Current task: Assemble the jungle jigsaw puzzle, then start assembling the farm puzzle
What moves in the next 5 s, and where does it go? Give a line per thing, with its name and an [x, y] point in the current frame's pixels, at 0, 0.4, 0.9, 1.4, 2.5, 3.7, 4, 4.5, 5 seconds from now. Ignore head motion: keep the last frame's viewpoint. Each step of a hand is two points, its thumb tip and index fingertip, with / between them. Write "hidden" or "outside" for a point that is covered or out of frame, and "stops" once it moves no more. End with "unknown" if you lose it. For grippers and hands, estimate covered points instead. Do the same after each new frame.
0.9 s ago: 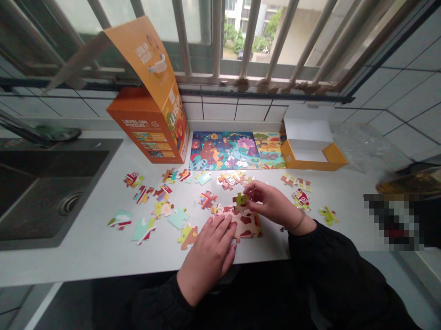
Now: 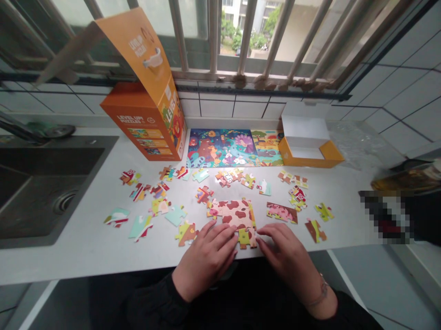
green and pink puzzle piece: [246, 237] [244, 245] [247, 249] [249, 243] [246, 245] [263, 233] [280, 190] [278, 189] [276, 187]
left hand: [233, 249]/[242, 240] [237, 260]/[243, 254] [239, 265]/[248, 246] [239, 258]/[248, 238] [230, 245]/[236, 236] [234, 247]/[239, 234] [235, 254]/[241, 241] [232, 256]/[242, 249] [165, 233]/[168, 229]
right hand: [263, 239]/[258, 235] [259, 251]/[257, 245] [256, 257]/[253, 248] [260, 250]/[255, 240] [252, 257]/[255, 248] [277, 250]/[265, 243] [286, 195]/[285, 197] [243, 189]/[239, 188] [209, 249]/[205, 242]

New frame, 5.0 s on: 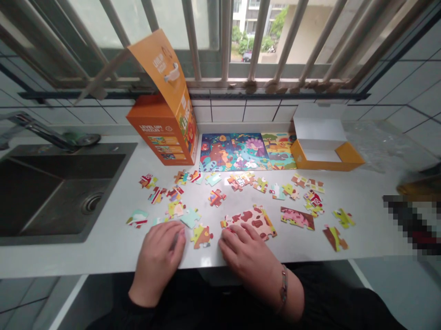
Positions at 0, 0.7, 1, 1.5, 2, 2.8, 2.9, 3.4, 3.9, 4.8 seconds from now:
green and pink puzzle piece: [290, 192] [290, 192] [290, 192] [290, 192] [290, 188] [231, 201] [231, 199] [236, 195] stops
cow-pattern puzzle section: [251, 222] [254, 229] [254, 229] [254, 229] [254, 229] [254, 229] [254, 229] [259, 224] [248, 225] [247, 214]
pink pig puzzle strip: [297, 218] [297, 218] [297, 218] [297, 218] [297, 218] [297, 218] [297, 218] [294, 216] [288, 216] [284, 216]
green and tan puzzle piece: [201, 237] [209, 245] [215, 256] [218, 246] [200, 236] [197, 236] stops
left hand: [182, 234]/[185, 231] [189, 238]/[199, 225] [196, 236]/[201, 228] [220, 244]/[220, 235] [199, 233]/[199, 224] [219, 214]/[221, 198] [217, 212]/[219, 196] [252, 249]/[265, 235] [237, 243]/[245, 244] [238, 247]/[235, 254]
right hand: [224, 252]/[219, 245] [213, 276]/[204, 260] [219, 275]/[212, 271] [228, 277]/[220, 270] [291, 194]/[291, 187] [234, 207]/[234, 208] [233, 209]/[233, 209] [298, 226]/[286, 216] [288, 229]/[278, 219] [285, 227]/[280, 216]

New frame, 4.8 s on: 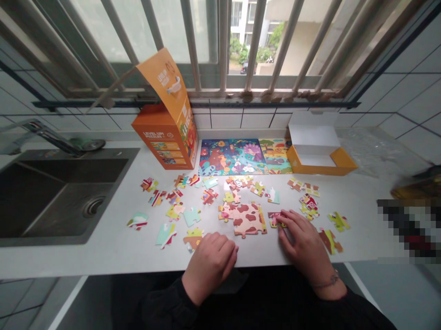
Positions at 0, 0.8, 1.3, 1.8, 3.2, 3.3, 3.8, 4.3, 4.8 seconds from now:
pink pig puzzle strip: [279, 219] [279, 219] [279, 219] [279, 219] [285, 218] [288, 217] [286, 215] [297, 230] [278, 252]
left hand: [235, 248]/[232, 255] [238, 249]/[233, 254] [237, 248]/[232, 255] [238, 247]/[238, 241] [237, 244]/[236, 248] [238, 244]/[236, 248] [237, 244]/[237, 243] [248, 240]/[254, 227] [264, 265]/[274, 255]
right hand: [281, 230]/[276, 219] [281, 230]/[277, 219] [281, 230]/[277, 219] [310, 233]/[319, 214] [279, 225]/[279, 220] [286, 232]/[282, 227] [280, 217]/[288, 213] [305, 238]/[294, 223] [288, 261]/[280, 236]

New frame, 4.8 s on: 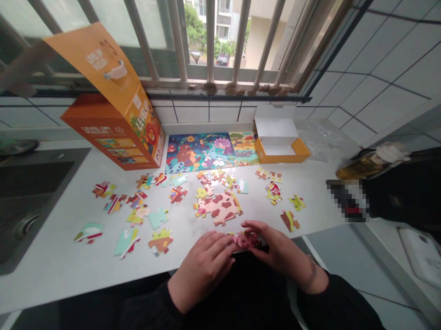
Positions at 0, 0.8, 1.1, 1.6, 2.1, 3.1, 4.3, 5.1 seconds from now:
pink pig puzzle strip: [245, 240] [205, 245] [200, 247] [199, 248] stops
brown puzzle piece with green stripe: [290, 221] [289, 220] [285, 218] [268, 217] [238, 216] [225, 222] [226, 243] [222, 244]
left hand: [230, 255]/[238, 245] [197, 259]/[207, 250] [192, 264]/[202, 250] [203, 264]/[210, 251] [202, 264]/[209, 258] [204, 265]/[207, 259] [204, 264]/[209, 259] [211, 264]/[223, 255]
right hand: [254, 247]/[245, 225] [285, 223]/[288, 216] [281, 219]/[285, 213] [265, 224]/[269, 214] [242, 226]/[244, 210] [224, 225]/[228, 215] [232, 244]/[241, 247] [230, 242]/[220, 236]

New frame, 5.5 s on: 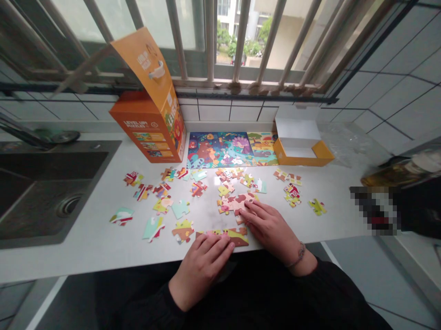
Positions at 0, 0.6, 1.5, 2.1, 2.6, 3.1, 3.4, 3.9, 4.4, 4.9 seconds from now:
green and pink puzzle piece: [225, 190] [225, 190] [227, 188] [230, 218] [222, 235] stops
cow-pattern puzzle section: [239, 204] [253, 209] [250, 212] stops
pink pig puzzle strip: [214, 237] [202, 233] [205, 238] stops
brown puzzle piece with green stripe: [238, 238] [223, 231] [227, 235] stops
left hand: [223, 254]/[236, 246] [213, 253]/[221, 241] [217, 256]/[225, 245] [219, 249]/[212, 221] [224, 250]/[217, 227] [221, 249]/[215, 224] [224, 248]/[219, 225] stops
right hand: [250, 222]/[239, 212] [259, 228]/[250, 216] [230, 192]/[226, 178] [240, 214]/[232, 211] [241, 216]/[227, 218] [308, 199]/[296, 208] [302, 196]/[293, 206] [299, 197]/[292, 207] stops

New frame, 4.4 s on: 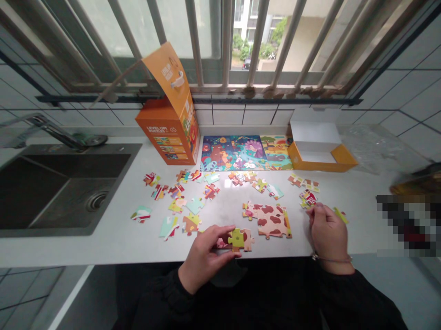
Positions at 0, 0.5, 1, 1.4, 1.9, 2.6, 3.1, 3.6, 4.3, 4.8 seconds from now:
green and pink puzzle piece: [239, 239] [240, 239] [241, 238] [241, 236] [251, 227] [250, 223] [251, 220] [250, 221] [250, 220] [255, 217]
cow-pattern puzzle section: [269, 219] [269, 219] [269, 219] [269, 219] [269, 219] [269, 219] [269, 219] [288, 207] [280, 208] [284, 204]
pink pig puzzle strip: [221, 243] [221, 243] [221, 243] [221, 243] [221, 243] [221, 243] [221, 243] [226, 233] [223, 232] [222, 231]
left hand: [240, 254]/[234, 229] [240, 254]/[235, 229] [240, 254]/[235, 229] [241, 249]/[236, 226] [248, 238]/[248, 221] [247, 234]/[246, 219] [249, 235]/[254, 224] [239, 239]/[242, 227] [248, 244]/[255, 228] [242, 243]/[244, 231]
right hand: [317, 205]/[308, 214] [316, 204]/[308, 214] [317, 205]/[308, 214] [316, 204]/[308, 214] [316, 204]/[307, 214] [316, 204]/[307, 214] [308, 209]/[302, 215] [289, 223]/[284, 224] [262, 235]/[257, 224] [266, 227]/[263, 223]

